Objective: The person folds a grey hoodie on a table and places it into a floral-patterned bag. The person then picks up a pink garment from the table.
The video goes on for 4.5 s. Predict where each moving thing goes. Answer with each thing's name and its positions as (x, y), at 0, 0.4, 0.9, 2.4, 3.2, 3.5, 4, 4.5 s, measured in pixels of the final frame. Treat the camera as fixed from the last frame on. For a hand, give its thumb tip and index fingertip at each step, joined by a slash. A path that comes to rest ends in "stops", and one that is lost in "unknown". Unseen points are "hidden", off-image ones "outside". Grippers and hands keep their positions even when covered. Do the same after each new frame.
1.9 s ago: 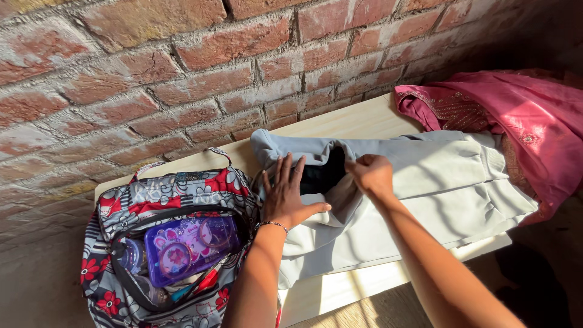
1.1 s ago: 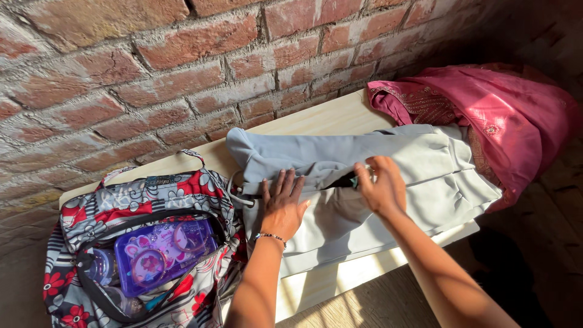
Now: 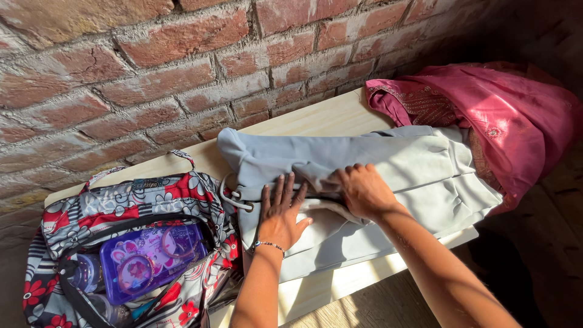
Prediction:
left hand: (312, 221)/(304, 185) (308, 209)/(305, 197) (326, 209)/(320, 181) (317, 195)/(303, 178) (340, 204)/(329, 175) (345, 202)/(332, 173) (399, 201)/(386, 167) (399, 196)/(384, 166)
right hand: (338, 196)/(344, 173) (351, 193)/(360, 181) (357, 193)/(364, 177) (388, 179)/(393, 187) (339, 202)/(343, 175) (343, 204)/(346, 177) (428, 178)/(454, 158) (454, 162)/(479, 162)

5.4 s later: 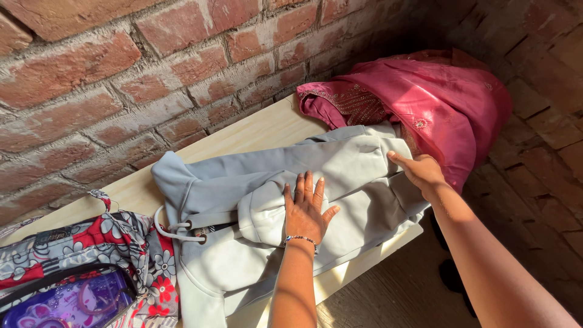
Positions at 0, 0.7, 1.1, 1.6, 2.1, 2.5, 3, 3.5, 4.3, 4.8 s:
grey hoodie: (290, 208) (289, 210) (295, 212) (278, 218) (269, 219) (259, 221) (221, 227) (233, 229) (247, 218) (242, 221)
left hand: (339, 207)/(321, 177) (337, 211)/(319, 180) (323, 223)/(305, 192) (307, 175)/(312, 177) (295, 144)/(333, 150) (277, 147)/(292, 163) (189, 157)/(214, 177) (178, 181)/(197, 195) (214, 204)/(200, 208) (206, 220)/(181, 221)
right hand: (391, 154)/(408, 171) (386, 155)/(397, 155) (376, 154)/(391, 146) (334, 173)/(348, 173) (319, 181)/(327, 175) (280, 183)/(286, 176) (200, 192)/(212, 183) (170, 216)/(179, 215) (215, 232)/(225, 195) (235, 221)/(247, 190)

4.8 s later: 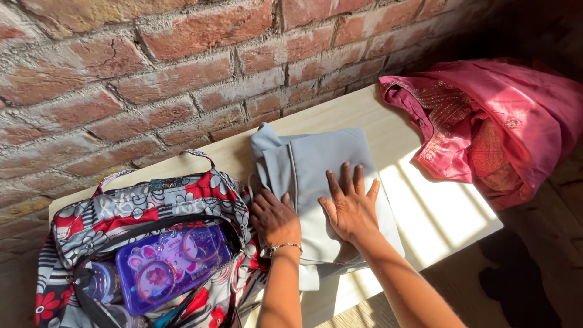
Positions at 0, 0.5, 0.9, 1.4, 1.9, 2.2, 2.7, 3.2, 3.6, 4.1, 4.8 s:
grey hoodie: (324, 199) (322, 202) (323, 202) (323, 197) (323, 200) (332, 224) (328, 209) (325, 206) (329, 217) (333, 231) (337, 193)
left hand: (287, 192)/(263, 190) (290, 216)/(276, 194) (287, 269)/(290, 243) (290, 263)/(287, 234) (300, 247)/(293, 239) (288, 236)/(280, 232) (279, 195)/(274, 187) (281, 189)/(278, 183) (285, 194)/(277, 176) (306, 236)/(285, 187) (311, 222)/(312, 188)
right hand: (320, 197)/(331, 169) (344, 211)/(341, 184) (343, 259)/(337, 225) (350, 272)/(340, 220) (354, 233)/(350, 231) (362, 221)/(356, 223) (333, 181)/(328, 181) (327, 184)/(314, 167) (331, 194)/(329, 189) (340, 206)/(337, 198) (361, 210)/(359, 194)

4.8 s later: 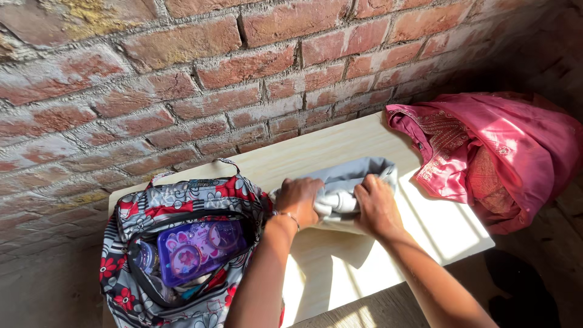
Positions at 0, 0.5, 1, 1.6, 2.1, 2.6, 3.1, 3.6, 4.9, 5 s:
grey hoodie: (339, 196) (331, 206) (330, 212) (318, 195) (223, 215) (173, 220) (197, 232) (191, 219) (200, 212) (205, 208)
floral-patterned bag: (187, 253) (187, 253) (187, 253) (194, 249) (219, 247) (235, 250) (217, 256) stops
left hand: (317, 219)/(319, 191) (312, 238)/(314, 212) (309, 250)/(316, 219) (243, 238)/(242, 207) (182, 270)/(187, 260) (154, 255)/(156, 238) (141, 268)/(129, 270) (209, 286)/(202, 264) (275, 245)/(280, 237) (270, 240)/(277, 232)
right hand: (358, 211)/(356, 197) (347, 249)/(333, 196) (346, 234)/(332, 198) (329, 213)/(322, 187) (240, 236)/(232, 197) (189, 249)/(179, 212) (219, 247)/(206, 211) (200, 238)/(189, 199) (205, 223)/(199, 195) (204, 216)/(198, 190)

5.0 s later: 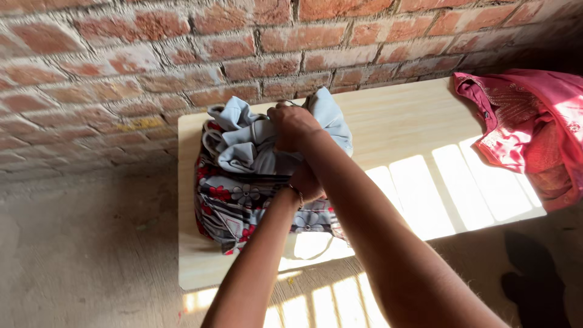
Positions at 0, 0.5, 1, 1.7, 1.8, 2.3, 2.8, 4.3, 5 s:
grey hoodie: (278, 138) (274, 139) (277, 147) (281, 163) (282, 164) (288, 172) stops
left hand: (341, 177)/(344, 172) (328, 164)/(324, 156) (334, 160)/(334, 157) (267, 112)/(267, 116) (266, 112)/(265, 113) (273, 134)/(271, 132) (278, 131)/(281, 129) (301, 141)/(290, 142) (298, 145)/(292, 146)
right hand: (277, 146)/(273, 120) (277, 158)/(264, 125) (304, 145)/(295, 137) (306, 176)/(290, 143) (306, 177)/(289, 147) (307, 183)/(289, 152) (313, 197)/(291, 157) (307, 187)/(292, 164) (311, 194)/(292, 172)

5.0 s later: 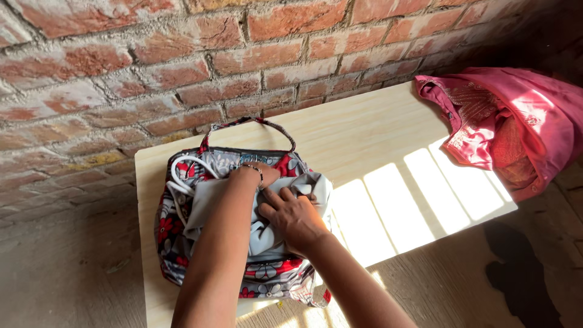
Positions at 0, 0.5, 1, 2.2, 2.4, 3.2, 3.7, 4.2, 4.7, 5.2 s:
grey hoodie: (260, 214) (264, 213) (262, 215) (249, 208) (257, 206) (255, 206) (249, 208) (248, 206) (233, 206) (237, 194)
floral-patterned bag: (239, 228) (241, 226) (239, 228) (244, 223) (248, 223) (247, 218) (251, 212) (258, 213) (256, 211) (255, 203)
left hand: (271, 175)/(265, 175) (274, 146)/(264, 141) (272, 166)/(265, 165) (298, 169)/(299, 166) (314, 183)/(293, 171) (292, 169)/(295, 166) (275, 171)/(278, 168) (212, 161)/(211, 158) (215, 156)/(209, 160) (194, 152)/(183, 141)
right hand: (288, 232)/(264, 212) (286, 228)/(268, 210) (290, 232)/(267, 211) (256, 232)/(248, 223) (261, 230)/(248, 219) (285, 219)/(292, 189) (288, 198)/(290, 199) (294, 225)/(295, 225) (223, 218)/(221, 199) (216, 201)/(211, 167)

